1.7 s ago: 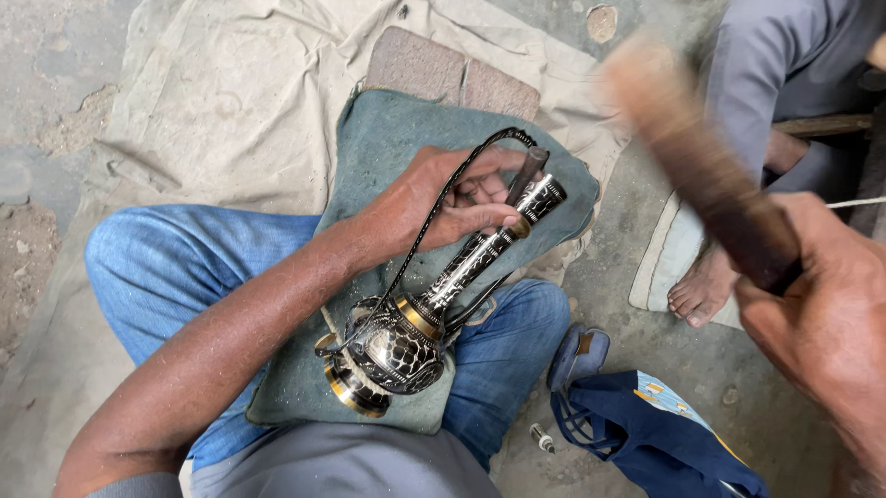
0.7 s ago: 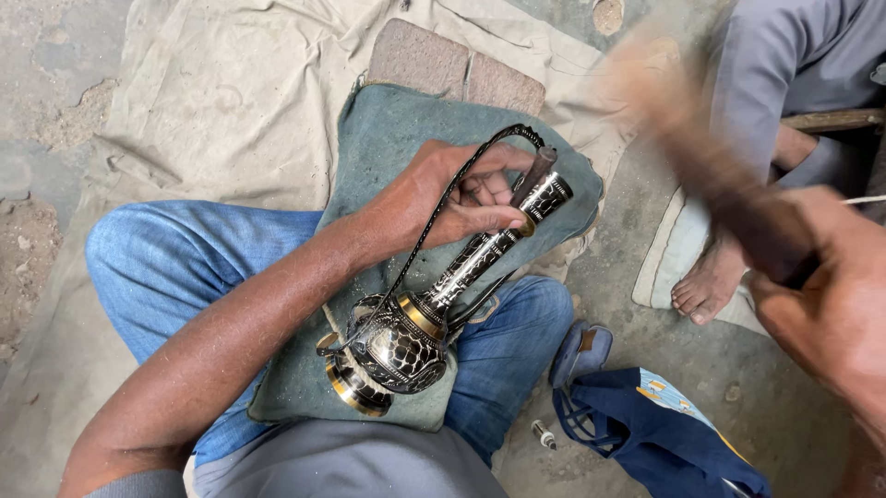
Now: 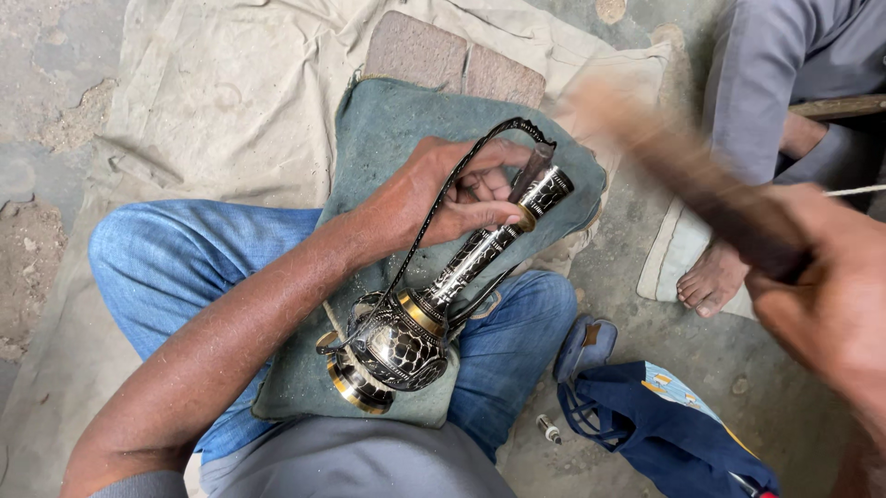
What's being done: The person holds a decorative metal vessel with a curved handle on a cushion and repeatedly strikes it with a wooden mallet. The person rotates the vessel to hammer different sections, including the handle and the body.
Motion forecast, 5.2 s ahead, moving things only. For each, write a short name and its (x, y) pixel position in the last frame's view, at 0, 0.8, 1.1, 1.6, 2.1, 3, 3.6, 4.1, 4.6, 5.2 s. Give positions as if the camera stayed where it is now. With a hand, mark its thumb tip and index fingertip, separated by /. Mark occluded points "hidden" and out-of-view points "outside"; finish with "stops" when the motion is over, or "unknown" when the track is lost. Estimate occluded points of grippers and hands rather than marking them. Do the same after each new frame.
wooden mallet stick: (695, 180) (734, 143) (683, 182) (723, 151) (715, 201) (845, 274) (712, 190) (537, 332) (539, 327) (653, 350)
small metal chisel: (532, 170) (534, 174) (533, 178) (536, 174) (539, 181) (536, 176) (491, 150) (407, 274) (405, 235) (516, 247)
left hand: (529, 221)/(550, 149) (528, 225)/(550, 163) (529, 225)/(547, 168) (531, 222)/(551, 168) (537, 224)/(560, 172) (531, 221)/(547, 169) (496, 188)/(506, 142) (430, 306)/(428, 272) (417, 267)/(413, 222) (502, 255)/(515, 229)
right hand: (737, 256)/(732, 212) (755, 244)/(763, 216) (749, 248)/(757, 223) (731, 234)/(750, 213) (742, 261)/(747, 225) (770, 276)/(782, 277) (687, 279)/(711, 254) (495, 348)/(514, 322) (504, 333)/(513, 316) (552, 373)/(582, 340)

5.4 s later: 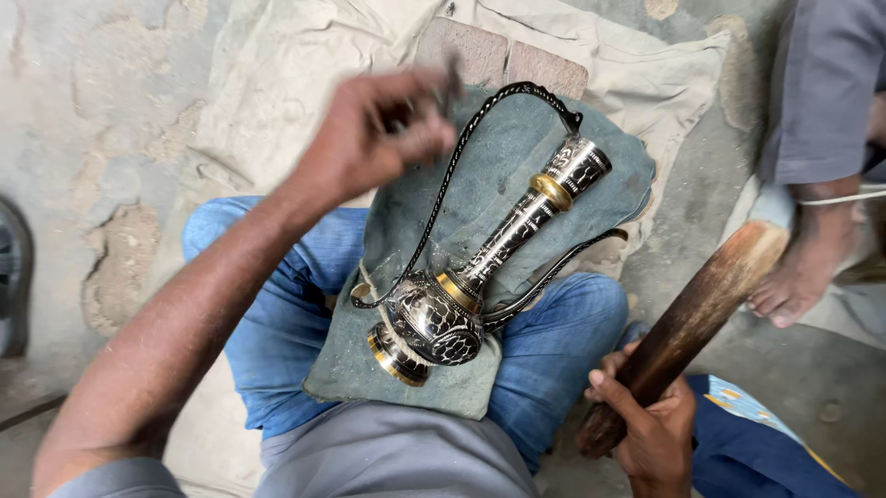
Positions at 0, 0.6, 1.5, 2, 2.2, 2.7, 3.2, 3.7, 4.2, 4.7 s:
wooden mallet stick: (685, 332) (695, 322) (689, 304) (770, 278) (798, 284) (794, 335) (710, 286) (836, 279) (834, 158) (831, 176)
small metal chisel: (448, 90) (554, 231) (566, 251) (569, 247) (571, 253) (573, 248) (572, 245) (547, 217) stops
engraved metal vessel with curved handle: (468, 279) (474, 289) (483, 289) (485, 285) (482, 288) (483, 287) (480, 285) (472, 286) stops
left hand: (473, 131)/(479, 102) (547, 264)/(574, 225) (542, 280)/(575, 245) (547, 277)/(582, 241) (539, 278)/(574, 245) (543, 277)/(579, 241) (547, 275)/(580, 238) (536, 252)/(551, 216) (541, 247)/(570, 196) (535, 252)/(556, 207)
right hand: (599, 377)/(626, 349) (609, 390)/(642, 353) (725, 346)/(751, 310) (711, 339)/(738, 306) (713, 330)/(737, 304) (725, 322)/(756, 310) (730, 347)/(754, 296) (732, 324)/(769, 301) (756, 272)/(785, 213) (752, 295)/(781, 237)

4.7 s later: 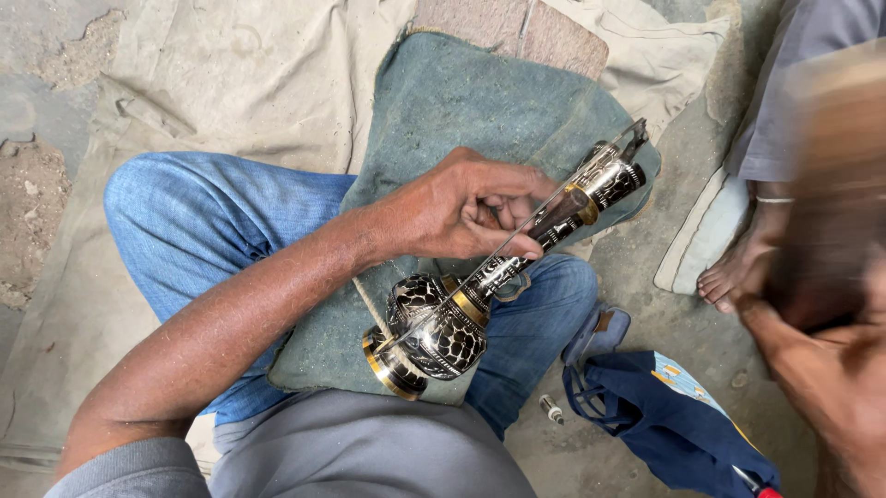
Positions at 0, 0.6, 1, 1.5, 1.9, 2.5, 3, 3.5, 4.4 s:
wooden mallet stick: (833, 201) (826, 305) (749, 235) (732, 312) (578, 335) (661, 316) (650, 311) (591, 284) (646, 291)
small metal chisel: (555, 216) (554, 220) (554, 224) (431, 76) (622, 262) (596, 237) (597, 237) (588, 236) (607, 237)
engraved metal vessel with curved handle: (476, 292) (474, 292) (473, 293) (491, 293) (466, 291) (454, 284) (449, 282) (443, 281) (456, 284)
left hand: (541, 254)/(566, 206) (547, 253)/(583, 198) (541, 256)/(578, 205) (472, 143)/(476, 83) (586, 241)/(646, 243) (567, 242)/(606, 222) (567, 243)/(612, 222) (561, 238)/(603, 212) (570, 240)/(631, 227)
right hand: (734, 305)/(774, 254) (756, 285)/(781, 282) (757, 310)/(776, 292) (623, 332)/(661, 313) (541, 362)/(559, 335) (581, 359)/(609, 344) (601, 344)/(627, 326) (565, 340)/(595, 329) (592, 331)/(616, 323)

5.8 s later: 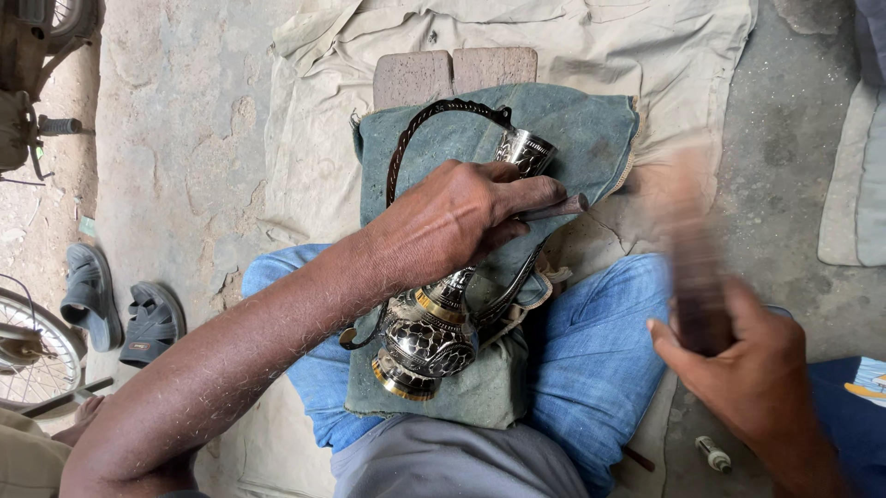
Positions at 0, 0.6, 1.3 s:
wooden mallet stick: (692, 256) (684, 272) (731, 250)
right hand: (650, 335)/(684, 316) (660, 338)/(697, 314) (661, 319)/(695, 297)

